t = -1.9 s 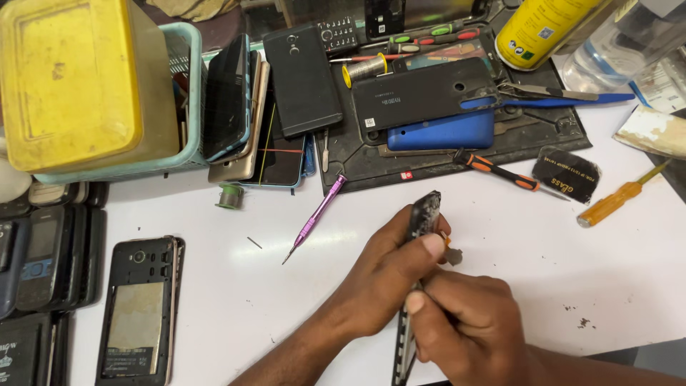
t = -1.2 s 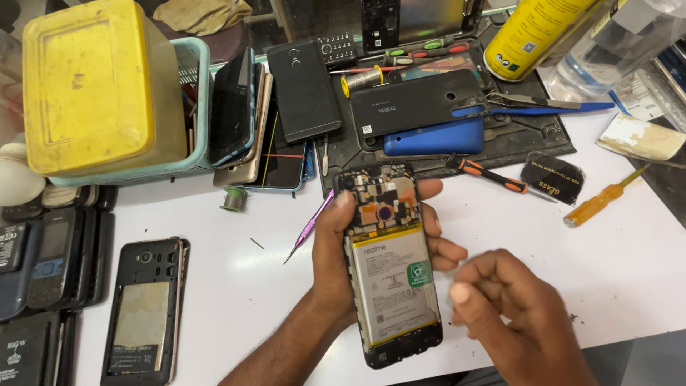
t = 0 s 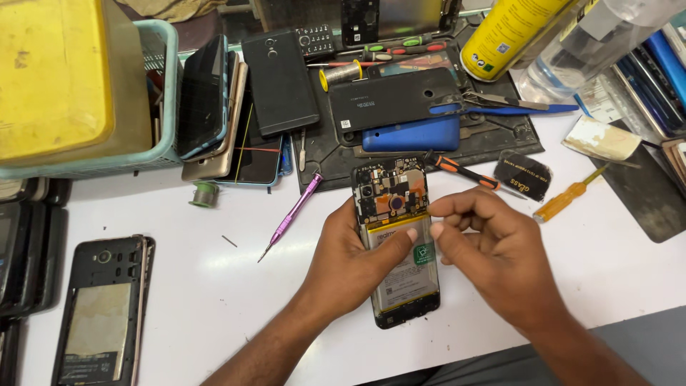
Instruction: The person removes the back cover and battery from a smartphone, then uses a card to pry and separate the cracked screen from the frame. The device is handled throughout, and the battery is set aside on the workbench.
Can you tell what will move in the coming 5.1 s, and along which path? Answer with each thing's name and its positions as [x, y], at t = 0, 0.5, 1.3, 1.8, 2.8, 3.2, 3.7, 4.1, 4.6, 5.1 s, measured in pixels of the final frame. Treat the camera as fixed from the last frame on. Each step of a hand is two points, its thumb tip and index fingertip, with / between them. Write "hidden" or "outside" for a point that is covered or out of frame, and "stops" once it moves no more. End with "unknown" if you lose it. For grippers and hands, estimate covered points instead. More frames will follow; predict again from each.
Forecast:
opened black smartphone: [396, 242] [394, 241] [434, 229] [459, 252] [459, 254] [446, 253] [433, 241] [421, 251] [400, 251] [400, 270]
yellow-edged phone battery: [402, 265] [403, 265] [445, 255] [472, 281] [467, 273] [453, 269] [444, 257] [428, 266] hidden hidden
small fingerprint sensor with flex cable: [397, 203] [392, 206] [435, 191] [462, 230] [537, 148] [557, 127] [529, 140] stops
left hand: [411, 235]/[409, 210] [406, 236]/[404, 213] [448, 220]/[442, 199] [474, 240]/[463, 213] [465, 264]/[466, 215] [452, 259]/[449, 220] [418, 226]/[423, 212] [372, 196]/[438, 190] [405, 198]/[403, 198] [412, 220]/[422, 225]
right hand: [441, 231]/[436, 213] [431, 213]/[423, 204] [474, 195]/[460, 195] [484, 237]/[474, 208] [498, 195]/[489, 182] [554, 113]/[553, 116] [506, 224]/[486, 219] [457, 260]/[428, 266] [408, 243]/[414, 257] [409, 263]/[410, 293]

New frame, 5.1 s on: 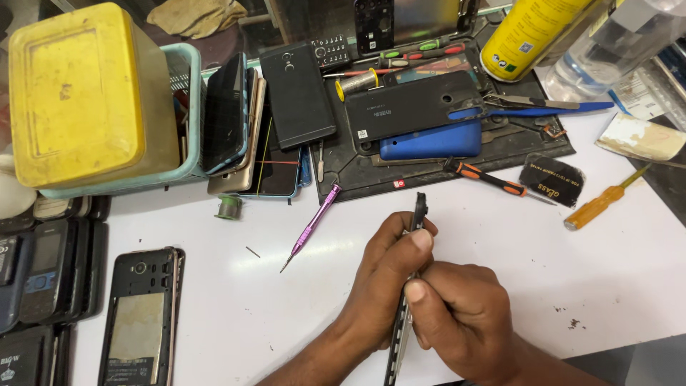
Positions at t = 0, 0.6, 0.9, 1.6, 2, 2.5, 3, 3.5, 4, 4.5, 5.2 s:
opened black smartphone: [405, 292] [404, 305] [397, 308] [410, 312] [414, 316] [406, 337] [408, 338] [417, 339] [392, 329] [391, 309] [418, 336]
yellow-edged phone battery: hidden hidden hidden hidden hidden hidden hidden hidden [396, 357] [402, 337] [437, 317]
left hand: [420, 238]/[434, 240] [416, 239]/[428, 255] [413, 244]/[426, 253] [435, 259]/[445, 272] [433, 267]/[449, 268] [431, 268]/[434, 282] [434, 275]/[436, 271] [439, 291]/[444, 300] [381, 263]/[431, 277] [330, 284]/[418, 235] [420, 312]/[467, 340]
right hand: [415, 285]/[417, 317] [421, 287]/[419, 312] [411, 294]/[406, 312] [428, 298]/[421, 324] [429, 307]/[423, 336] [407, 326]/[414, 333] [412, 331]/[415, 338] [434, 333]/[425, 359] [489, 311]/[482, 368] [435, 377]/[416, 353] [494, 324]/[488, 247]

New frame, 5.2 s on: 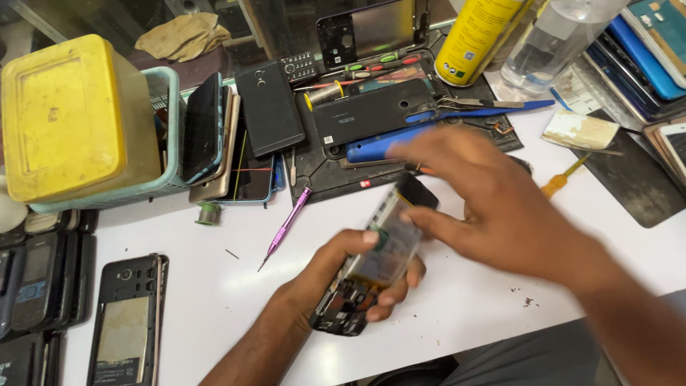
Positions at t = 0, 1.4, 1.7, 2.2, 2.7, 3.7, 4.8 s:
opened black smartphone: [375, 254] [356, 235] [358, 236] [362, 249] [358, 272] [356, 276] [357, 267]
yellow-edged phone battery: [389, 238] [361, 213] [364, 213] [370, 222] [366, 234] [359, 256] [358, 245]
left hand: [372, 230]/[418, 259] [323, 211]/[382, 182] [327, 214]/[387, 184] [352, 214]/[393, 201] [343, 206]/[386, 206] [333, 204]/[399, 224] [310, 183]/[403, 192]
right hand: [417, 220]/[406, 160] [348, 258]/[362, 245] [358, 254]/[365, 243] [358, 262]/[363, 237] [347, 270]/[366, 279] [346, 311]/[369, 309] [436, 218]/[431, 252]

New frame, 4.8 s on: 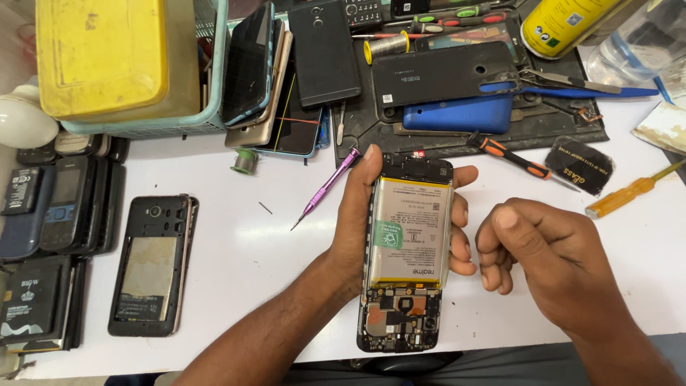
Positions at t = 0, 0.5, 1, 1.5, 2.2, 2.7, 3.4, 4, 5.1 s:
opened black smartphone: [405, 253] [409, 245] [409, 247] [404, 256] [403, 266] [423, 281] [422, 274] [420, 277] [447, 230]
yellow-edged phone battery: [409, 229] [412, 224] [412, 222] [409, 234] [408, 272] [422, 276] [427, 261] [429, 238] [463, 198]
left hand: [367, 150]/[471, 177] [369, 144]/[464, 166] [366, 143]/[459, 164] [368, 145]/[474, 167] [415, 172]/[432, 200] [429, 184]/[467, 207] [420, 183]/[456, 195] [419, 191]/[452, 189] [466, 264]/[466, 171]
right hand: [506, 213]/[489, 249] [505, 218]/[488, 249] [504, 210]/[484, 241] [491, 245]/[478, 241] [399, 247]/[424, 279] [424, 255]/[443, 290] [440, 247]/[447, 284] [419, 278]/[436, 300] [459, 210]/[466, 245]

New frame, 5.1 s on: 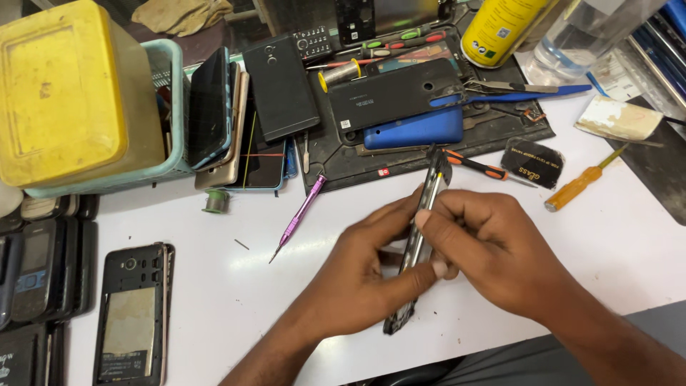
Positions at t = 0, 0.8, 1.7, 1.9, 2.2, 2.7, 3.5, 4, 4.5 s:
opened black smartphone: [417, 241] [390, 273] [388, 256] [386, 255] [380, 255] [374, 253] [376, 248] [380, 247] [421, 222]
yellow-edged phone battery: [428, 209] [403, 235] [440, 232] [449, 232] [525, 207] [555, 175] [387, 97] [403, 104] [403, 104]
left hand: [437, 273]/[426, 183] [400, 220]/[413, 192] [363, 190]/[395, 168] [360, 187]/[394, 167] [347, 181]/[413, 189] [354, 197]/[396, 175] [342, 194]/[391, 172] [340, 197]/[396, 161] [353, 207]/[391, 168]
right hand: [426, 220]/[438, 253] [392, 263]/[402, 277] [456, 234]/[470, 246] [473, 226]/[480, 240] [567, 204]/[551, 196] [576, 187]/[589, 147] [407, 112]/[392, 102] [447, 192]/[433, 193] [478, 227]/[470, 210]

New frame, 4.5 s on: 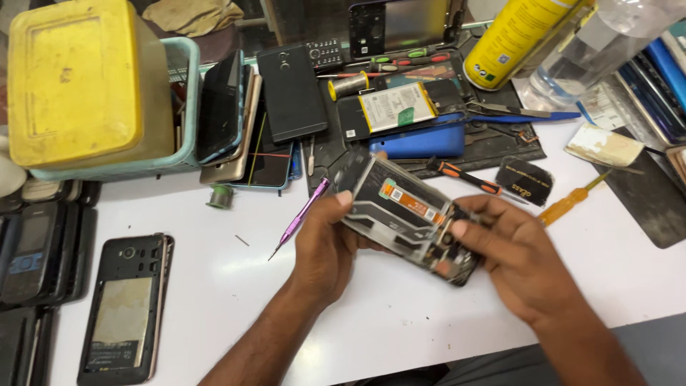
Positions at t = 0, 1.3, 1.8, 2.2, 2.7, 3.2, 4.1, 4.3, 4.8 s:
opened black smartphone: [407, 218] [420, 209] [424, 211] [404, 212] [396, 214] [393, 218] [366, 227] [381, 210] [384, 204]
left hand: [345, 197]/[383, 166] [397, 229]/[413, 198] [400, 232]/[414, 195] [431, 237]/[411, 193] [408, 218]/[407, 197] [400, 213]/[400, 187] [352, 231]/[407, 176] [392, 224]/[408, 209] [397, 224]/[401, 202]
right hand: [460, 226]/[454, 211] [446, 261]/[434, 243] [454, 265]/[441, 237] [420, 282]/[429, 256] [444, 295]/[435, 266] [436, 311]/[430, 284] [421, 287]/[408, 277] [434, 277]/[425, 266] [530, 200]/[551, 165]

